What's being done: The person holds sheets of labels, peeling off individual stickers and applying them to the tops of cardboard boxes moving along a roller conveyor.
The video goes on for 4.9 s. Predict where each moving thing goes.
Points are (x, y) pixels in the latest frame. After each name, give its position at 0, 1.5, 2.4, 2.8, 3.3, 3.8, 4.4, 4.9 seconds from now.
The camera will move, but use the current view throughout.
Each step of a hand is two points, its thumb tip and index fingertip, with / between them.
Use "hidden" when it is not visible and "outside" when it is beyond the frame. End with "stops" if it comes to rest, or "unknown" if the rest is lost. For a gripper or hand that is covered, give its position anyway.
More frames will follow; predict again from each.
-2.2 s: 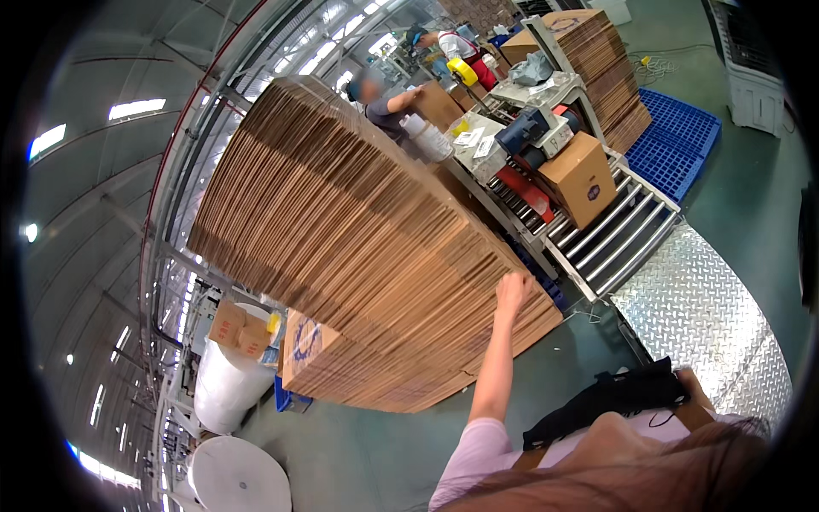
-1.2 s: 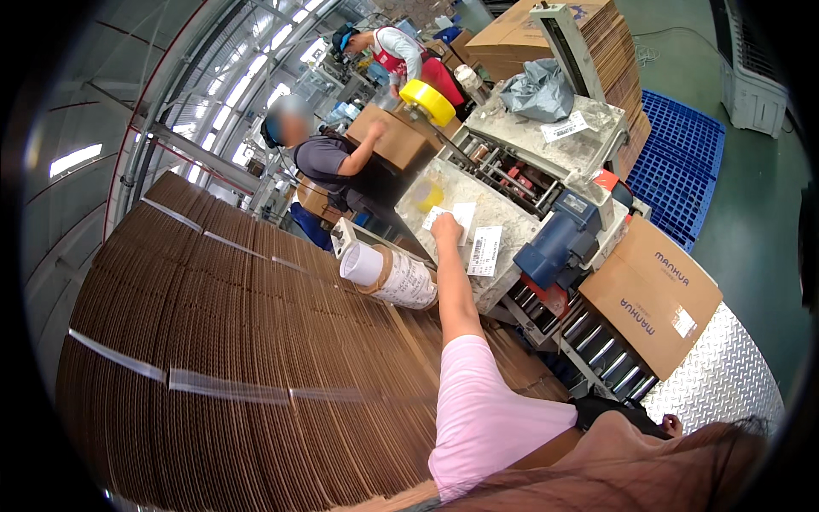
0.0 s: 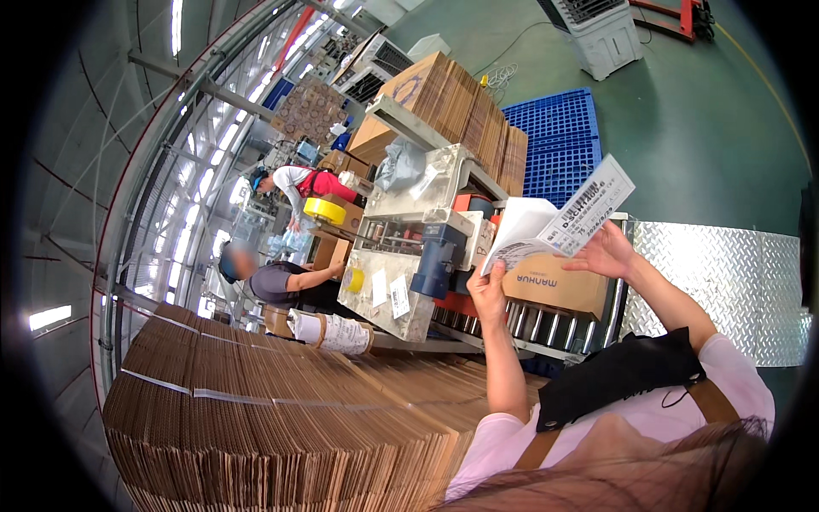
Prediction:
folded strip of white barcode labels: (557, 224) (564, 263) (577, 271) (570, 271) (569, 266) (561, 260) (565, 255) (573, 261)
left hand: (500, 263)/(497, 251) (554, 268)/(554, 256) (577, 310)/(576, 288) (539, 266)/(541, 261) (548, 307)/(550, 292) (554, 266)/(550, 260) (511, 253)/(516, 255) (567, 253)/(556, 241)
right hand: (600, 209)/(565, 220) (584, 253)/(570, 224) (588, 220)/(560, 232) (581, 216)/(555, 228) (579, 225)/(559, 214) (553, 290)/(555, 219) (593, 227)/(601, 195) (589, 230)/(583, 213)

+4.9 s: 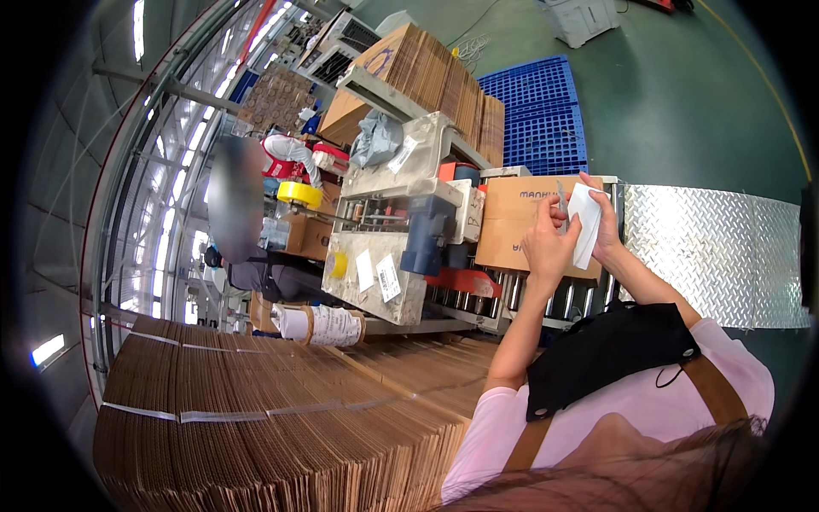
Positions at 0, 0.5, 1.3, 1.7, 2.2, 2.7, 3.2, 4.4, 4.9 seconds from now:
folded strip of white barcode labels: (581, 224) (595, 209) (578, 255) (589, 240) (585, 231) (596, 222) (591, 212) (612, 223) (661, 244)
left hand: (571, 216)/(559, 203) (599, 235)/(578, 218) (556, 229)/(562, 221) (578, 233)/(570, 201) (567, 239)/(566, 226) (588, 277)/(576, 246) (586, 261)/(567, 220) (576, 234)/(577, 224) (631, 253)/(635, 247)
right hand: (592, 191)/(581, 173) (614, 181)/(597, 163) (600, 196)/(565, 237) (606, 207)/(567, 238) (607, 194)/(561, 221) (610, 159)/(573, 173) (612, 183)/(574, 190) (627, 214)/(611, 211) (667, 237)/(666, 222)

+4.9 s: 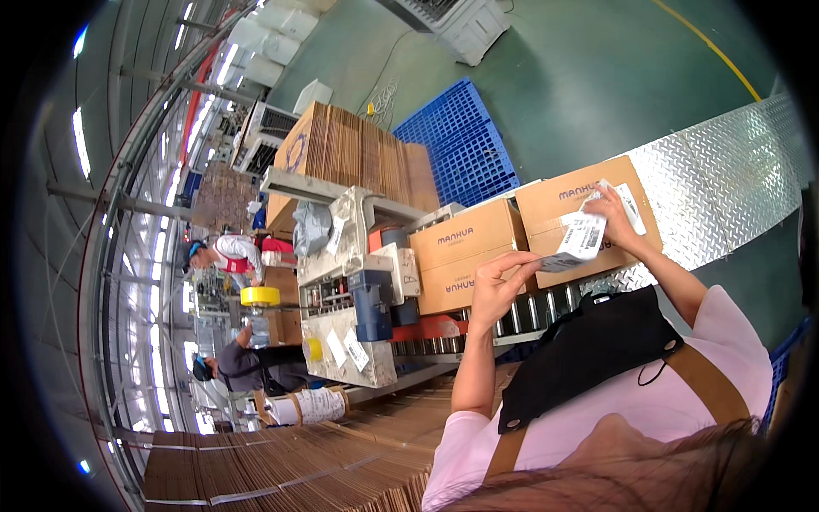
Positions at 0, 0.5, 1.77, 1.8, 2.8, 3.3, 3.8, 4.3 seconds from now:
folded strip of white barcode labels: (578, 238) (628, 212) (576, 230) (573, 231) (620, 222) (626, 228) (632, 222) (635, 209)
single white barcode label: hidden hidden (528, 239) (525, 240) (351, 350) stops
left hand: (535, 268)/(539, 261) (612, 191)/(612, 186) (518, 235)/(518, 230) (514, 238)/(514, 233) (506, 267)/(514, 258) (615, 227)/(599, 188) (617, 262)/(616, 255) (601, 192)/(601, 184)
right hand: (592, 224)/(585, 210) (619, 193)/(613, 189) (585, 207)/(587, 208) (582, 208)/(584, 209) (617, 195)/(613, 193) (659, 239)/(660, 179) (638, 212)/(632, 204) (630, 192)/(624, 187)

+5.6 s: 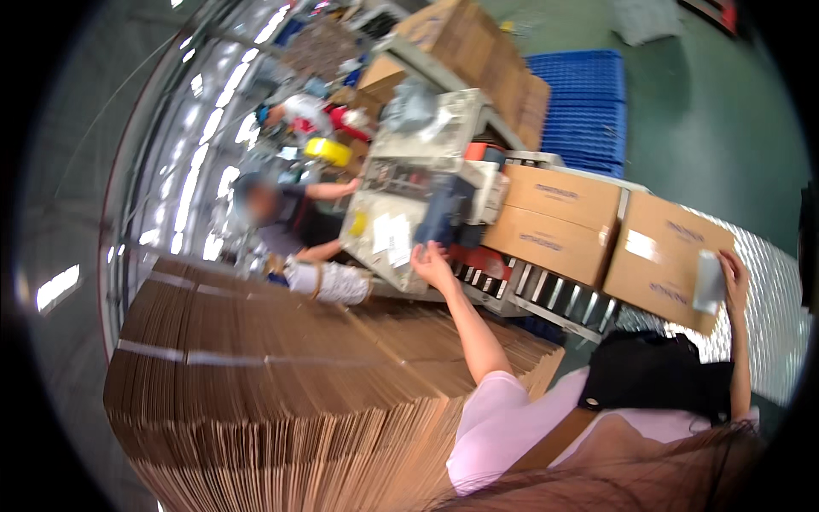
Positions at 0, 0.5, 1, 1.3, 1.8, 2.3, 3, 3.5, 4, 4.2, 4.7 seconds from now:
folded strip of white barcode labels: (708, 282) (714, 279) (692, 286) (662, 260) (662, 266) (705, 274) (757, 299) (746, 301) (743, 290) (741, 285) (756, 293)
single white barcode label: hidden hidden hidden hidden hidden (707, 290) (764, 283) (760, 262) (594, 168) (417, 222) (402, 236)
left hand: (437, 242)/(427, 245) (698, 295)/(690, 254) (689, 297)/(695, 272) (662, 276)/(663, 267) (654, 268)/(656, 262) (687, 257)/(688, 250) (756, 266)/(758, 262) (749, 237)/(748, 235) (561, 197)/(557, 192) (414, 243)/(410, 245) (407, 258)/(399, 263)
right hand: (724, 260)/(722, 251) (709, 317)/(710, 306) (715, 259)/(707, 260) (685, 238)/(670, 240) (664, 285)/(671, 249) (704, 285)/(702, 277) (761, 279)/(760, 272) (763, 278)/(760, 276) (746, 297)/(749, 291) (746, 294)/(755, 288) (747, 290)/(754, 288)

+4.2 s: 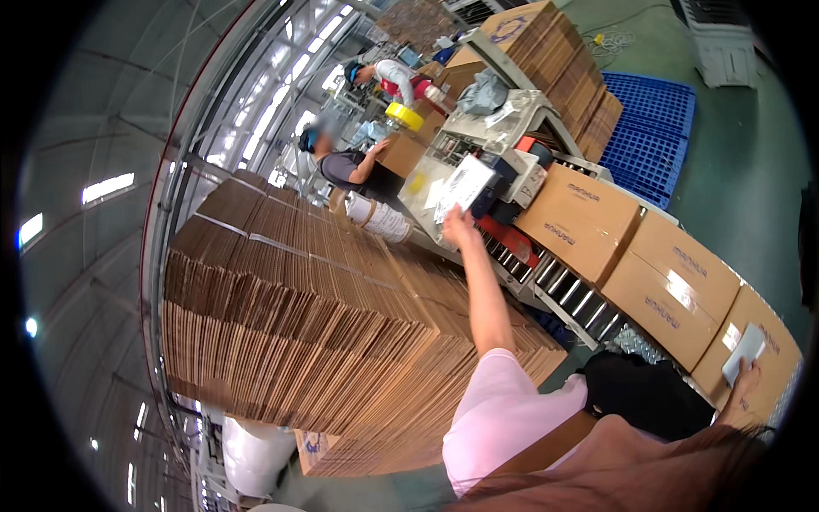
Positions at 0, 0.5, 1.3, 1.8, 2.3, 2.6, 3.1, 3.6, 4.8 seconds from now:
folded strip of white barcode labels: (743, 353) (753, 366) (746, 309) (585, 235) (564, 240) (562, 222) (571, 243) (577, 232) (565, 227)
single white barcode label: (465, 187) (455, 201) (445, 203) stops
left hand: (459, 204)/(456, 205) (455, 221)/(447, 224) (573, 250)/(573, 250) (562, 224)/(569, 227) (557, 232)/(552, 201) (530, 228)/(531, 219) (544, 252)/(542, 211) (559, 250)/(563, 243) (549, 210)/(551, 205)
right hand: (745, 364)/(755, 363) (746, 359)/(753, 360) (741, 318)/(746, 316) (596, 245)/(602, 240) (580, 258)/(589, 227) (585, 261)/(588, 241) (588, 236)/(586, 229) (598, 216)/(596, 214) (573, 213)/(567, 205)

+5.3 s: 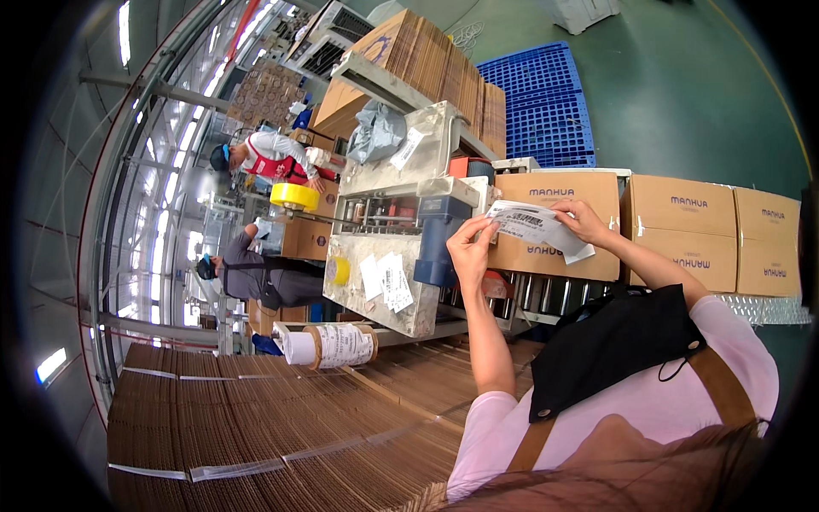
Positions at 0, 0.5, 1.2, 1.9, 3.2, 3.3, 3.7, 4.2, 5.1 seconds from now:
folded strip of white barcode labels: (567, 241) (558, 233) (560, 249) (560, 242) (567, 228) (569, 229) (560, 245) (558, 236) (545, 239)
single white barcode label: (522, 220) (374, 270) (390, 276) (390, 276) hidden hidden hidden hidden hidden
single white barcode label: hidden hidden hidden (556, 305) (393, 283) stops
left hand: (493, 226)/(490, 220) (382, 284)/(377, 289) (557, 251)/(520, 220) (533, 288)/(534, 279) (392, 303)/(380, 314) (396, 300)/(378, 312) (549, 243)/(523, 225) (547, 263)/(543, 254) (510, 233)/(509, 224)
right hand: (556, 215)/(551, 213) (555, 210)/(550, 206) (586, 285)/(578, 258) (569, 215)/(561, 210) (571, 196)/(570, 199) (573, 201)/(571, 202) (578, 269)/(572, 259) (592, 256)/(581, 224) (565, 226)/(560, 225)

